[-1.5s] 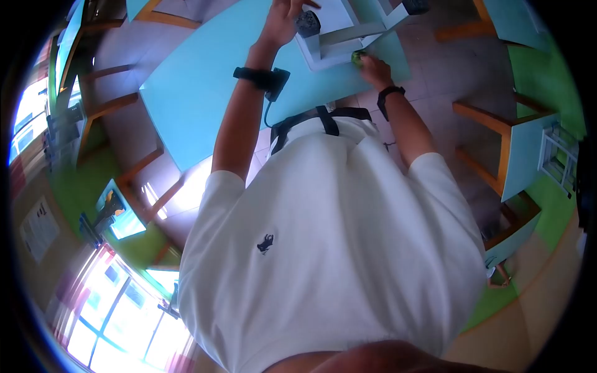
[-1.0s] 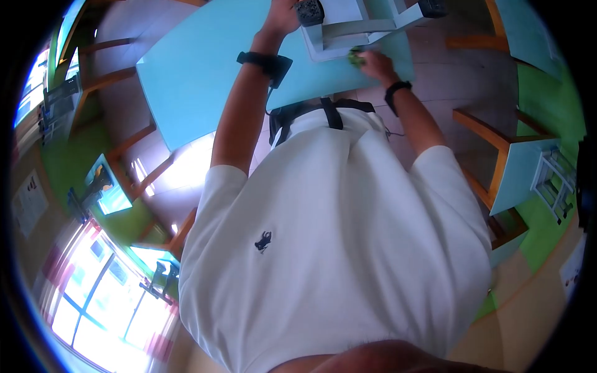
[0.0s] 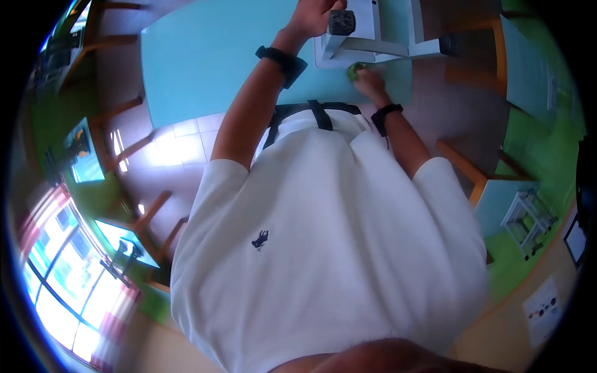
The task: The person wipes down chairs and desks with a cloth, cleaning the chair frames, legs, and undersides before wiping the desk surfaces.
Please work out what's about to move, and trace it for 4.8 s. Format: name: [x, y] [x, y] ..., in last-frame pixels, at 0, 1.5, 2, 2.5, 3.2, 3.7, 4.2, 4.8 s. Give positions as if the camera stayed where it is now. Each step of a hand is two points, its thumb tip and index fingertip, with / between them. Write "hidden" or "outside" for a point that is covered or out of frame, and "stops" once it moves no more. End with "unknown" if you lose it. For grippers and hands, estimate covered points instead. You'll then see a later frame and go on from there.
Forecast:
green cleaning cloth: [355, 71] [305, 39] [308, 11] outside [313, 15] [336, 30] [327, 25] [364, 8]
left hand: [344, 7]/[344, 4] [307, 43]/[295, 37] [304, 8]/[297, 10] outside [318, 18]/[309, 15] [324, 28]/[332, 8] [330, 38]/[321, 12] [323, 43]/[315, 18]
right hand: [354, 80]/[357, 77] [335, 31]/[338, 40] [337, 32]/[340, 40] [334, 30]/[338, 38] [338, 36]/[342, 42] [341, 37]/[347, 33] [318, 16]/[326, 13] [357, 11]/[373, 7]

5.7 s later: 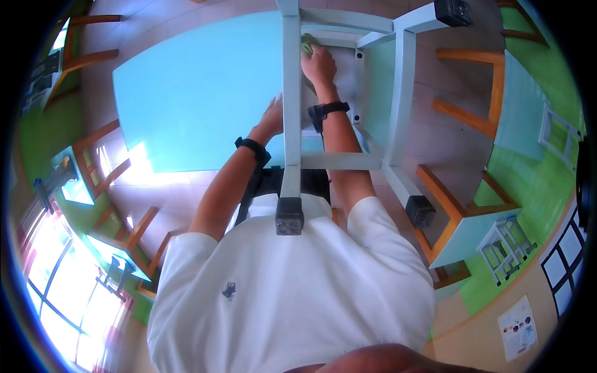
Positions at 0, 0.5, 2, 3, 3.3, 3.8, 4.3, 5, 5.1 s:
green cleaning cloth: [307, 46] [310, 45] [314, 98] [316, 86] [315, 74] [314, 79] [323, 80] [327, 106] [333, 98]
right hand: [305, 51]/[309, 44] [306, 55]/[312, 41] [313, 104]/[315, 92] [321, 82]/[324, 70] [312, 83]/[315, 69] [316, 92]/[310, 83] [323, 96]/[319, 87] [328, 117]/[322, 109] [332, 112]/[330, 102]

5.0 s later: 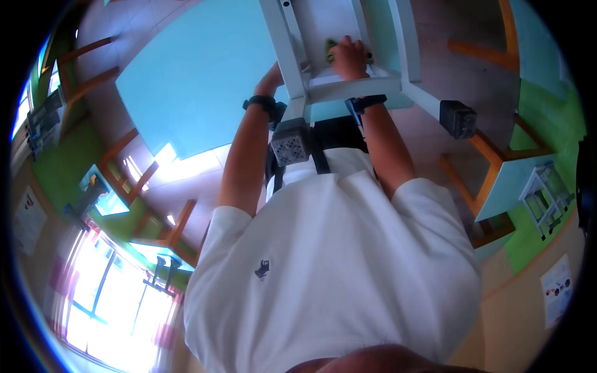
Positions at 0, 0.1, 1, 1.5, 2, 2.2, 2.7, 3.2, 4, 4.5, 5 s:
green cleaning cloth: [333, 50] [338, 42] [338, 48] [336, 54] [338, 49] [339, 49] [346, 44] [338, 47] [352, 104] [371, 111] [260, 138]
left hand: [315, 66]/[297, 37] [311, 65]/[291, 35] [311, 65]/[290, 34] [313, 67]/[295, 35] [312, 67]/[299, 33] [313, 68]/[300, 34] [312, 69]/[299, 36] [311, 68]/[306, 48] [288, 90]/[305, 76] [302, 92]/[303, 70] [281, 131]/[277, 112]
right hand: [337, 62]/[329, 55] [340, 56]/[336, 47] [338, 51]/[346, 49] [340, 60]/[354, 51] [340, 59]/[346, 56] [344, 54]/[349, 54] [349, 50]/[354, 46] [338, 54]/[345, 54] [332, 114]/[352, 87] [353, 115]/[367, 100] [270, 177]/[247, 166]

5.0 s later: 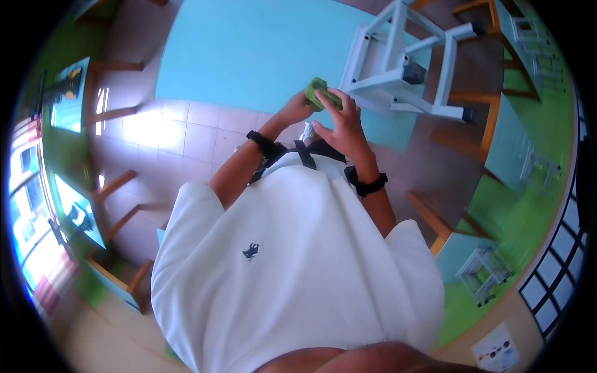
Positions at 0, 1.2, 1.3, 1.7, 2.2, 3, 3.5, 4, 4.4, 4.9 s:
green cleaning cloth: [317, 94] [104, 146] [87, 148] [68, 144] [64, 146] [47, 133] [37, 112] [45, 88] stops
left hand: [322, 106]/[326, 93] [104, 150]/[104, 144] [86, 151]/[86, 145] [69, 148]/[67, 142] [64, 155]/[65, 155] [46, 129]/[45, 127] [43, 106]/[42, 103] [42, 96]/[42, 86] [42, 92]/[45, 85] [43, 91]/[44, 86]

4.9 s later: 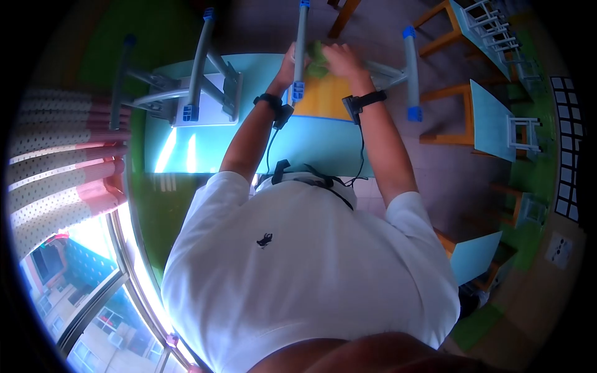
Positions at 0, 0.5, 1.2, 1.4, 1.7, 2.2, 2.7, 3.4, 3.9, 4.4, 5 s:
green cleaning cloth: [318, 60] [374, 68] [364, 75] [364, 83] [334, 75] [382, 88] [301, 111] [300, 99] [329, 106] [296, 109] [322, 109]
left hand: [314, 59]/[310, 46] [313, 55]/[308, 50] [313, 54]/[309, 51] [314, 54]/[309, 51] [314, 55]/[311, 51] [314, 57]/[313, 50] [312, 58]/[304, 52] [314, 64]/[303, 57] [310, 65]/[301, 57] [311, 64]/[300, 57] [308, 61]/[295, 54]
right hand: [327, 64]/[327, 55] [382, 79]/[386, 71] [365, 89]/[370, 76] [363, 91]/[368, 81] [325, 83]/[329, 76] [378, 90]/[386, 84] [301, 114]/[307, 103] [296, 85]/[295, 78] [328, 106]/[336, 102] [298, 113]/[302, 98] [322, 122]/[328, 114]

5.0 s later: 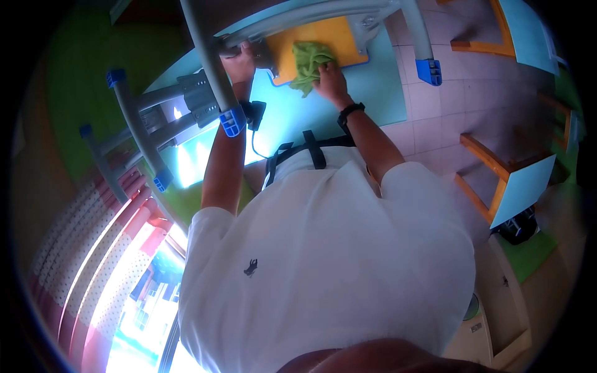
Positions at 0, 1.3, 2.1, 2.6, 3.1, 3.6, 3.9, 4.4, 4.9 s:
green cleaning cloth: [310, 65] [369, 70] [361, 54] [365, 45] [362, 46] [358, 51] [294, 75] [257, 64] [263, 75]
left hand: [246, 39]/[229, 36] [253, 39]/[241, 37] [248, 35]/[235, 37] [256, 36]/[245, 31] [253, 34]/[237, 31] [252, 39]/[235, 34] [251, 49]/[234, 37] [258, 83]/[253, 72] [257, 82]/[262, 84]
right hand: [316, 80]/[321, 67] [365, 61]/[371, 45] [359, 56]/[363, 34] [364, 38]/[376, 34] [362, 42]/[373, 35] [355, 48]/[370, 44] [291, 75]/[296, 62] [249, 67]/[257, 47] [259, 68]/[272, 61]

